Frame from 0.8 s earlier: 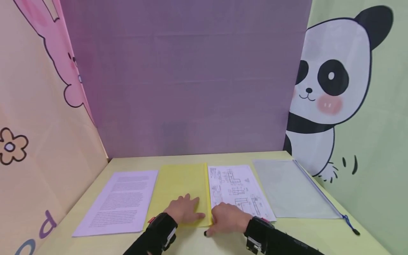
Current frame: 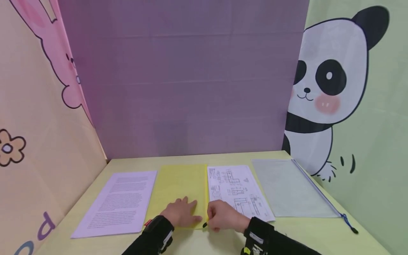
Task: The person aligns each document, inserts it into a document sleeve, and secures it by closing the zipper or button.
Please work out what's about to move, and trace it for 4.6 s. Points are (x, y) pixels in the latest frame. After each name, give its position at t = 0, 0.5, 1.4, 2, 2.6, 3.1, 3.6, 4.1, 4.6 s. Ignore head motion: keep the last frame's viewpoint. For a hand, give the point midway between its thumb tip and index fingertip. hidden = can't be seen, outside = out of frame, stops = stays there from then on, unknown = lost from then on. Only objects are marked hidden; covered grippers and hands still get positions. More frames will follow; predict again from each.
left hand: (200, 210) (200, 210) (200, 211) (200, 211) (202, 211) (201, 210) (204, 212) stops

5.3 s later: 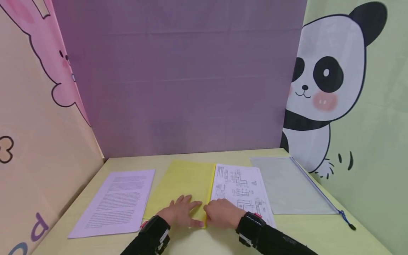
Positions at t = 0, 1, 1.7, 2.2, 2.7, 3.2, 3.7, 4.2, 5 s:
right hand: (210, 219) (209, 215) (209, 212) (209, 209) (207, 208) (208, 207) (208, 206) (209, 203) (209, 201)

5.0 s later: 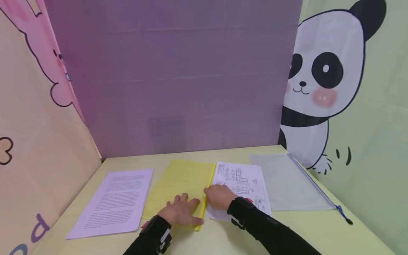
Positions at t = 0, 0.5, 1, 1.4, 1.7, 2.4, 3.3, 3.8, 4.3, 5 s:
yellow zippered document sleeve: (183, 191) (183, 191) (183, 189) (183, 190) (184, 189) (190, 187) (197, 183) stops
right hand: (209, 199) (209, 196) (210, 192) (211, 190) (211, 191) (214, 197) (211, 204) (214, 203) (215, 203) (218, 201)

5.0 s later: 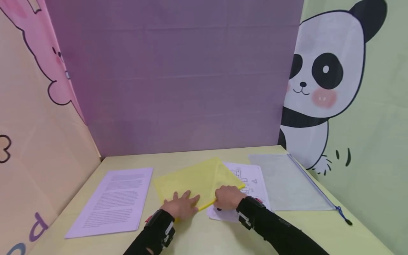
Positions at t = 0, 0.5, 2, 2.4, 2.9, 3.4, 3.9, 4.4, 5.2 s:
right hand: (220, 204) (221, 203) (231, 198) (235, 195) (237, 195) (241, 193) (242, 192) (243, 192) (246, 191)

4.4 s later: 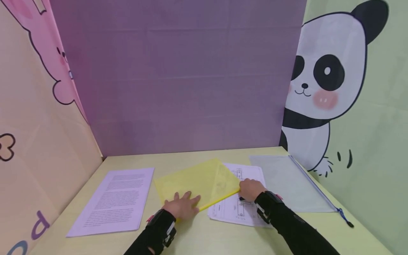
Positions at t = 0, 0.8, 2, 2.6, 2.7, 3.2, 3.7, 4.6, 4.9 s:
yellow zippered document sleeve: (199, 186) (199, 186) (199, 186) (198, 186) (198, 186) (196, 187) (195, 190) (192, 193) (190, 192)
right hand: (243, 193) (247, 192) (236, 185) (216, 203) (216, 203) (217, 205) (220, 201) (210, 216) (209, 208)

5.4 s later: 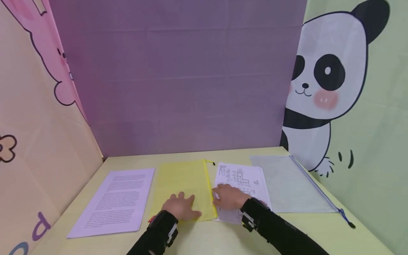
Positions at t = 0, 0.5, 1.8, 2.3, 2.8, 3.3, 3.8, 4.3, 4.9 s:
white document with diagrams: (242, 191) (242, 191) (241, 190) (239, 188) (240, 190) (248, 183) (251, 186) stops
right hand: (215, 196) (260, 184) (258, 181) (251, 183) (253, 189) (261, 182) (266, 186) stops

